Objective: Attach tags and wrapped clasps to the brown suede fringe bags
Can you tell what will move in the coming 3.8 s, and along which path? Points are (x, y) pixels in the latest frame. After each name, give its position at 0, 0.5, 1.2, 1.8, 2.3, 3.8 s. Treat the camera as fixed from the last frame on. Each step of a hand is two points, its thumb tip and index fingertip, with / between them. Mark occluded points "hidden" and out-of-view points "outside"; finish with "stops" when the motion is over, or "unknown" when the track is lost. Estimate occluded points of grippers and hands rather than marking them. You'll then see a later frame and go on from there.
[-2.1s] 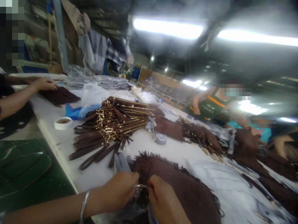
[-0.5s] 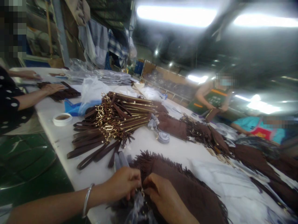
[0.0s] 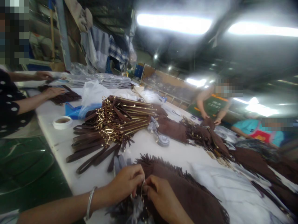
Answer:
brown suede fringe bag: (184, 189) (183, 190) (180, 194) (183, 193) (181, 193) (178, 201)
kraft hang tag with string: (142, 196) (144, 196) (149, 213) (148, 195) (148, 192) (114, 183)
left hand: (145, 176)/(143, 181) (147, 186)/(142, 188) (142, 185)/(149, 183) (148, 211)/(146, 192) (145, 186)/(149, 188) (127, 223)/(140, 201)
right hand: (148, 188)/(144, 191) (151, 185)/(147, 189) (161, 214)/(158, 211) (150, 181)/(150, 181) (155, 190)/(147, 181) outside/(168, 220)

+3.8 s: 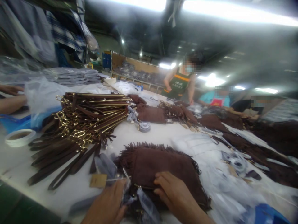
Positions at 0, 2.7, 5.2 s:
brown suede fringe bag: (161, 169) hidden (180, 182)
left hand: (120, 206)/(128, 184) outside (162, 182)/(164, 174)
right hand: (159, 190)/(154, 186) outside unknown

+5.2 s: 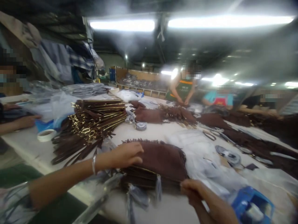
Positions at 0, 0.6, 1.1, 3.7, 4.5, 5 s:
brown suede fringe bag: (156, 159) (152, 153) (153, 151) hidden hidden (155, 152)
coiled wrapped strap with clasps: (141, 126) (141, 126) (141, 126) (141, 126) (146, 137) (139, 157)
left hand: (142, 158)/(144, 154) (134, 152)/(140, 151) (136, 157)/(140, 152) (187, 142)/(186, 144) (144, 132)/(147, 135) (144, 152)/(146, 148)

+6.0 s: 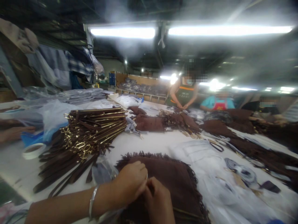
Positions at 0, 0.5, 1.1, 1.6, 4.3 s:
brown suede fringe bag: (163, 182) (164, 181) (161, 181) (163, 182) (158, 176)
coiled wrapped strap with clasps: (143, 178) (144, 178) (137, 184) (132, 171) (132, 170)
left hand: (144, 182)/(143, 184) (144, 178)/(143, 183) (134, 194)/(144, 181) (132, 194)/(142, 185) (140, 187)/(143, 187)
right hand: (145, 187)/(144, 192) (145, 185)/(144, 194) (145, 187)/(147, 197) (145, 187)/(146, 193) (152, 185)/(153, 182)

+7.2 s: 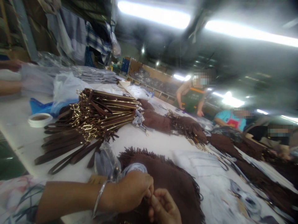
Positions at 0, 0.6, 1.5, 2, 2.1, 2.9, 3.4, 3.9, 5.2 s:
brown suede fringe bag: (163, 179) (162, 181) (172, 203) (167, 190) (166, 191) (169, 192) (165, 190) (170, 190) (167, 189)
coiled wrapped strap with clasps: (135, 170) (135, 170) (160, 220) outside outside outside outside (144, 221) (140, 223)
left hand: (147, 194)/(149, 197) (146, 189)/(149, 194) (157, 201)/(166, 194) (151, 189)/(147, 190) (153, 188)/(149, 189) (147, 186)/(148, 188) (143, 189)/(145, 193) (146, 181)/(152, 184) (147, 185)/(146, 186)
right hand: (153, 197)/(154, 200) (151, 195)/(153, 196) outside/(163, 220) unknown

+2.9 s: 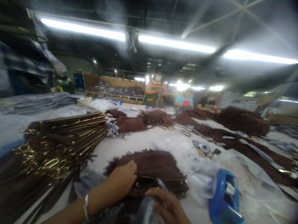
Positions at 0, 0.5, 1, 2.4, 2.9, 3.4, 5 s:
brown suede fringe bag: (150, 169) (148, 170) (151, 167) (150, 169) (143, 168) (130, 170) (148, 166)
coiled wrapped strap with clasps: (150, 212) (161, 204) (137, 200) (135, 203) (141, 195) (122, 195) (139, 192)
left hand: (133, 176)/(135, 177) (132, 181)/(135, 182) (132, 173)/(137, 173) (134, 176)/(134, 177) (132, 175)/(135, 176) (115, 187)/(124, 179) (121, 189)/(133, 174)
right hand: (153, 203)/(147, 198) (169, 192)/(166, 182) (146, 191)/(144, 182) (141, 210)/(136, 209) (159, 189)/(152, 195) (139, 213)/(129, 192) (155, 198)/(144, 186)

